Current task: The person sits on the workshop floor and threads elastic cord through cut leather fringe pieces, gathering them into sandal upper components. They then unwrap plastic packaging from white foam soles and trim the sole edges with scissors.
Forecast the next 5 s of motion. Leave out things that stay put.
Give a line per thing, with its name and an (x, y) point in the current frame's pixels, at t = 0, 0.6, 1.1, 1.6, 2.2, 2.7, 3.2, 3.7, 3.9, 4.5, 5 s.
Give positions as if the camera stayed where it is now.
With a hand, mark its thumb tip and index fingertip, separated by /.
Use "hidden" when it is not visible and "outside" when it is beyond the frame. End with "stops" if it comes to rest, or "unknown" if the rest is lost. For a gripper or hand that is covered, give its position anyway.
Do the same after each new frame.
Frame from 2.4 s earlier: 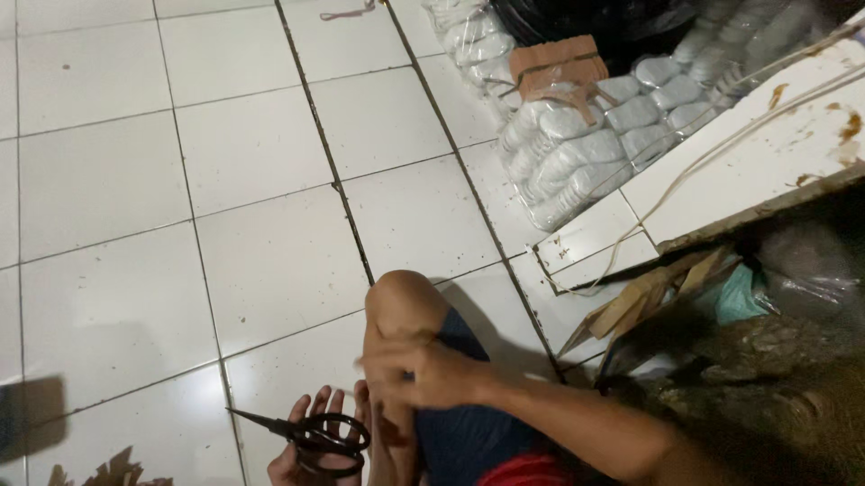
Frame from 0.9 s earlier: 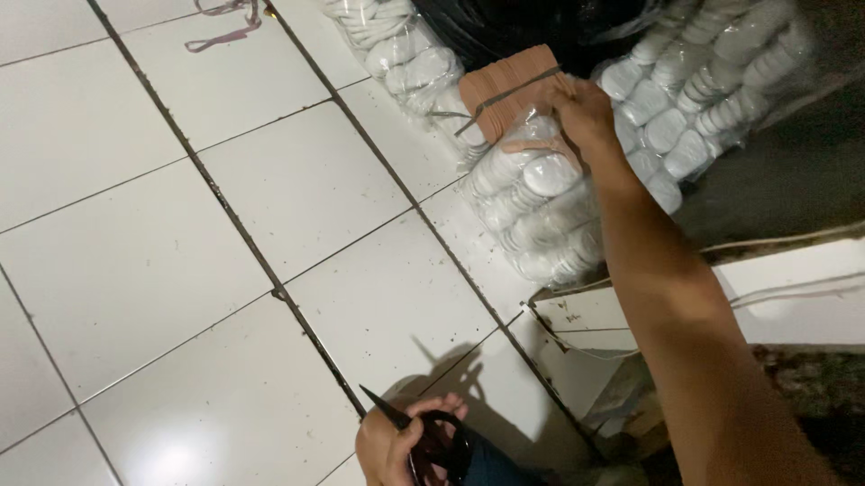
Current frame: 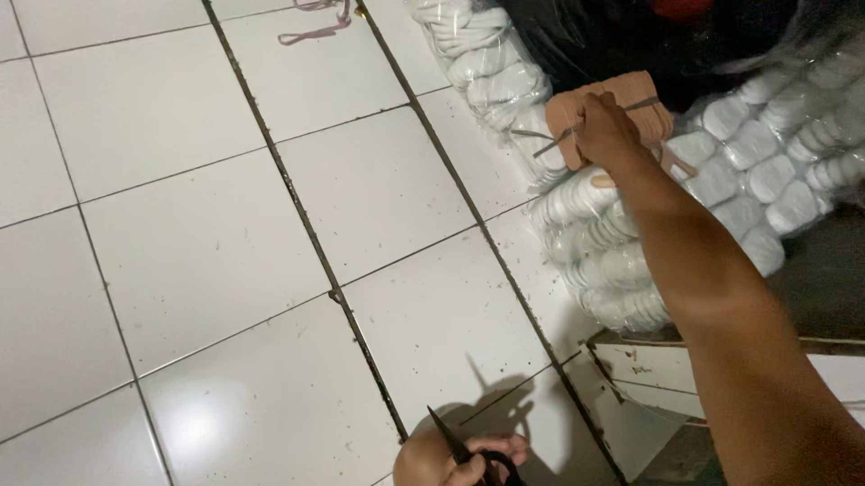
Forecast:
black scissors: (468, 455) (486, 457) (492, 442) (494, 446) (466, 463) (468, 454) (470, 456) (474, 450) (480, 441) (482, 445) outside
tied bundle of tan insoles: (608, 119) (606, 120) (588, 129) (553, 104) (449, 321) (460, 322) stops
clear plastic bag: hidden hidden hidden hidden (580, 134) (592, 131) (590, 133) (591, 134) (592, 132) (486, 121) outside
left hand: (478, 452)/(503, 447) (488, 448)/(515, 438) (500, 421)/(526, 404) (497, 411)/(516, 392) (462, 436)/(488, 417) (472, 444)/(500, 434) (480, 452)/(510, 443) (490, 448)/(519, 437) (494, 437)/(522, 427) (481, 423)/(501, 407) outside
right hand: (571, 130)/(581, 111) (610, 139)/(595, 125) (564, 129)/(560, 106) (566, 117)/(566, 90) (482, 341)/(482, 337) (529, 169)/(542, 162) (530, 152)/(548, 144) (548, 158)/(555, 161) (562, 149)/(571, 155) (538, 84)/(531, 101) (344, 392)/(358, 415)

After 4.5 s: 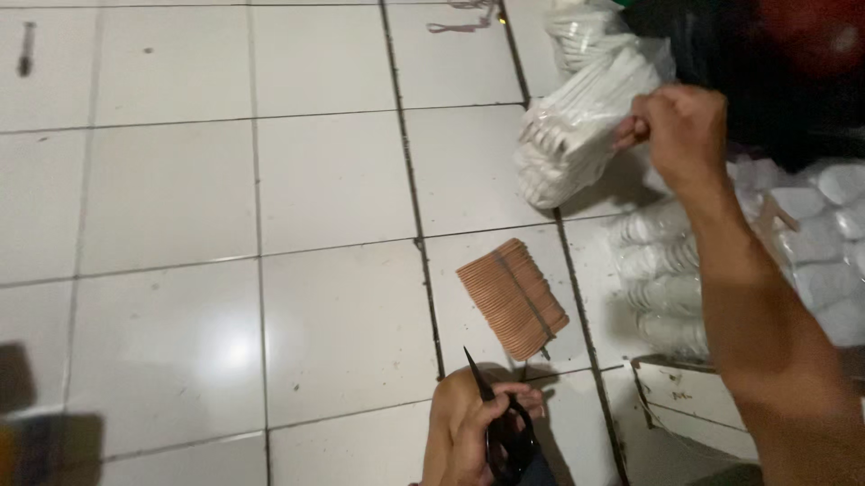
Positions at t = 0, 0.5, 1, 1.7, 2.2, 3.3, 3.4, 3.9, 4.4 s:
black scissors: (497, 412) outside outside (389, 411) (338, 348) (378, 359) stops
clear plastic bag: (588, 124) (377, 395) (293, 461) (307, 411) (239, 355) (248, 352) (250, 349) (250, 368) (255, 362)
stack of white soles: hidden hidden outside (359, 446) (284, 393) (294, 390) (292, 387) (292, 411) (300, 406)
stack of white soles: hidden hidden (307, 468) (321, 418) (247, 361) (258, 358) (258, 357) (260, 375) (269, 370)
stack of white soles: hidden hidden (267, 445) (282, 393) (215, 334) (223, 333) (221, 333) (226, 349) (234, 346)
stack of white soles: hidden hidden (228, 423) (246, 374) (180, 311) (186, 314) (184, 312) (186, 332) (195, 327)
left hand: (501, 396)/(523, 391) outside outside outside/(350, 475) (274, 448)/(277, 427) (317, 398)/(336, 407) (319, 393)/(339, 411) (332, 404)/(349, 425) (332, 408)/(349, 413)
right hand: (647, 103)/(635, 118) (408, 300)/(413, 323) (393, 457)/(381, 450) (374, 410)/(389, 397) (335, 355)/(359, 352) (345, 411)/(361, 411) (350, 412)/(368, 418) (344, 437)/(335, 426) (355, 416)/(344, 416)

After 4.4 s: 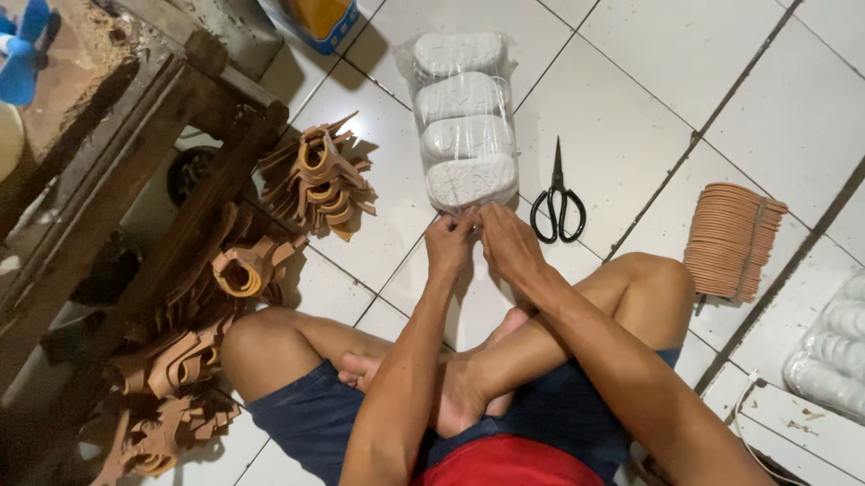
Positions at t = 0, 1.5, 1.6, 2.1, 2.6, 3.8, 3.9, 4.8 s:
clear plastic bag: (462, 124) (458, 136) stops
left hand: (474, 209)/(475, 225) (470, 209)/(469, 231) (474, 209)/(472, 231) (472, 210)/(475, 229) (473, 210)/(473, 226) (463, 236)/(454, 215) (463, 237)/(459, 223) (471, 244)/(465, 240)
right hand: (488, 228)/(483, 220) (477, 229)/(477, 218) (483, 230)/(491, 223) (487, 228)/(484, 218) (485, 237)/(487, 232) (471, 241)/(463, 227) (470, 244)/(466, 240) (523, 231)/(516, 231)

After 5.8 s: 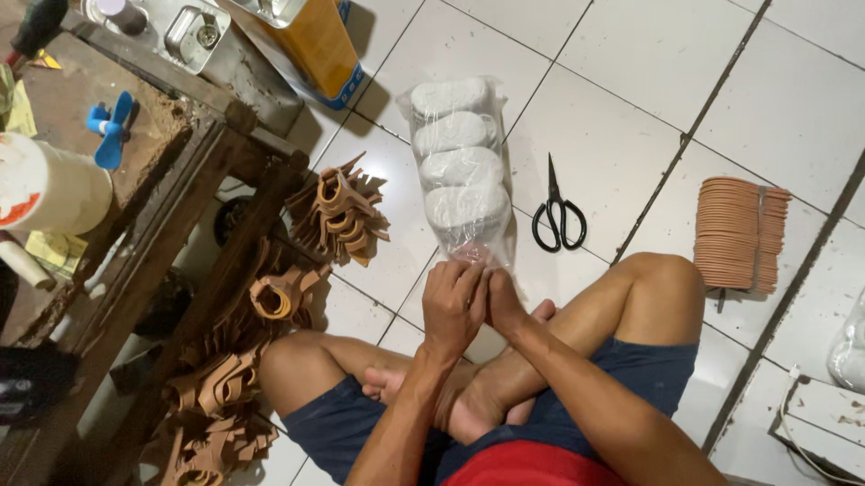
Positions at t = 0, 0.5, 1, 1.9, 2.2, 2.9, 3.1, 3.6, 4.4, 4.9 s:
clear plastic bag: (459, 169) (463, 172) (481, 143) (476, 139) (469, 133) (465, 134) (472, 136) (473, 166) (475, 120) (461, 127)
stack of white soles: (466, 209) (472, 203) (516, 171) (645, 156) stops
stack of white soles: (461, 169) (461, 169) (461, 169) (461, 169) (461, 169) (461, 169) (469, 124) (480, 143) (597, 79) (576, 105)
left hand: (485, 275)/(482, 264) (482, 292)/(479, 277) (500, 212)/(481, 173) (537, 250)/(486, 204) (496, 231)/(490, 196) (528, 235)/(529, 210) (479, 191)/(470, 164) (458, 148)/(438, 126) (538, 232)/(499, 180) (544, 179)/(520, 170)
right hand: (477, 263)/(456, 263) (494, 202)/(476, 207) (515, 172)/(508, 173) (643, 146)/(632, 156) (626, 189)/(627, 180) (477, 163)/(472, 154) (489, 128)/(475, 124) (489, 154)/(501, 140) (622, 66)/(616, 72) (592, 86)/(626, 101)

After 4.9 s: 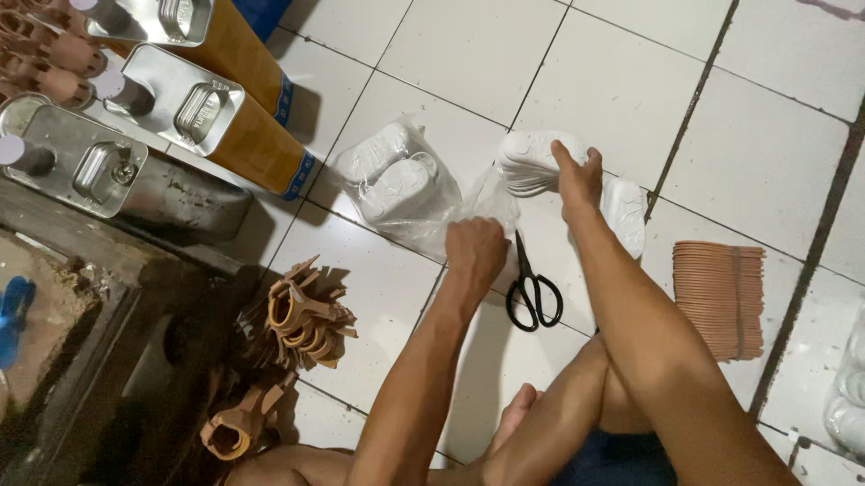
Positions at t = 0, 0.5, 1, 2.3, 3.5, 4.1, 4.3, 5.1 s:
black scissors: (530, 285) (530, 285) (530, 285) (530, 285) (530, 285) (537, 275) (531, 272) (400, 349)
clear plastic bag: (426, 192) (419, 224) (423, 219) (440, 213) (405, 97) (402, 182) stops
stack of white soles: (401, 188) (401, 188) (401, 188) (468, 239) (381, 382) (366, 371) (359, 387) (342, 369)
left hand: (517, 240)/(491, 231) (478, 311)/(448, 298) (500, 288)/(484, 256) (408, 184)/(387, 159) (392, 392)/(374, 356) (374, 374)/(351, 348) (379, 372)/(329, 352) (386, 372)/(349, 320)
right hand: (555, 138)/(592, 146) (506, 281)/(502, 272) (532, 304)/(523, 293) (483, 221)/(476, 224) (432, 36)/(455, 2) (541, 289)/(558, 261) (536, 283)/(552, 255) (399, 349)/(399, 330)

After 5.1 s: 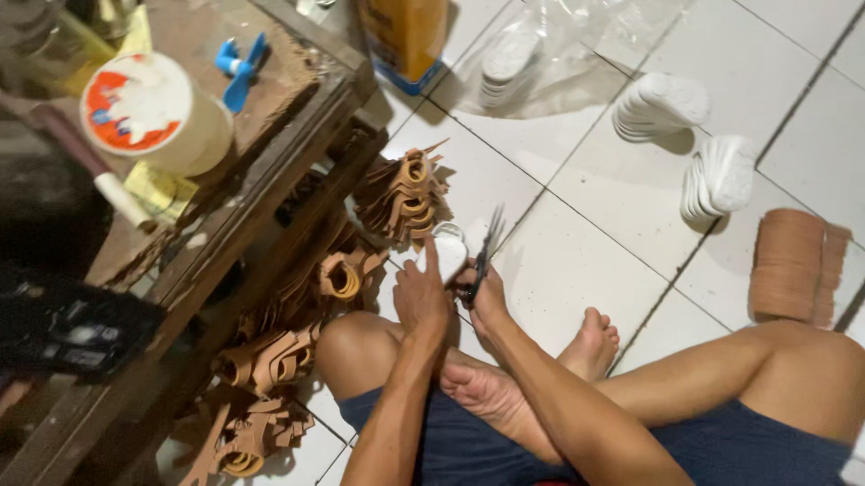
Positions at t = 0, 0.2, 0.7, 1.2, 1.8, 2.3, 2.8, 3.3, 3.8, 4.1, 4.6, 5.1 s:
black scissors: (480, 263) (494, 262) (597, 310) (601, 339) (627, 380) (621, 368) (629, 357) (646, 353) (657, 340) (670, 346) (667, 356) (666, 332)
short stack of white soles: hidden hidden (497, 283) (538, 290) stops
single white ribbed sole: hidden hidden hidden (485, 288) (554, 324) (568, 339) (572, 372) (551, 390) (517, 367) (584, 360) (569, 357) (568, 342)
left hand: (446, 294)/(426, 233) (442, 292)/(418, 231) (492, 307)/(474, 259) (469, 278)/(458, 236) (518, 319)/(505, 256) (538, 335)/(528, 280) (538, 338)/(554, 309) (539, 328)/(573, 355) (546, 295)/(580, 341) (550, 288)/(594, 295) (554, 288)/(590, 323) (630, 383)/(588, 298)
right hand: (461, 276)/(461, 261) (473, 269)/(475, 265) (577, 314)/(566, 318) (573, 337)/(567, 350) (618, 416)/(625, 396) (618, 401)/(623, 390) (630, 396)/(620, 382) (651, 383)/(638, 375) (654, 376)/(660, 366) (662, 367)/(677, 340) (637, 370)/(661, 366) (626, 349)/(608, 349)

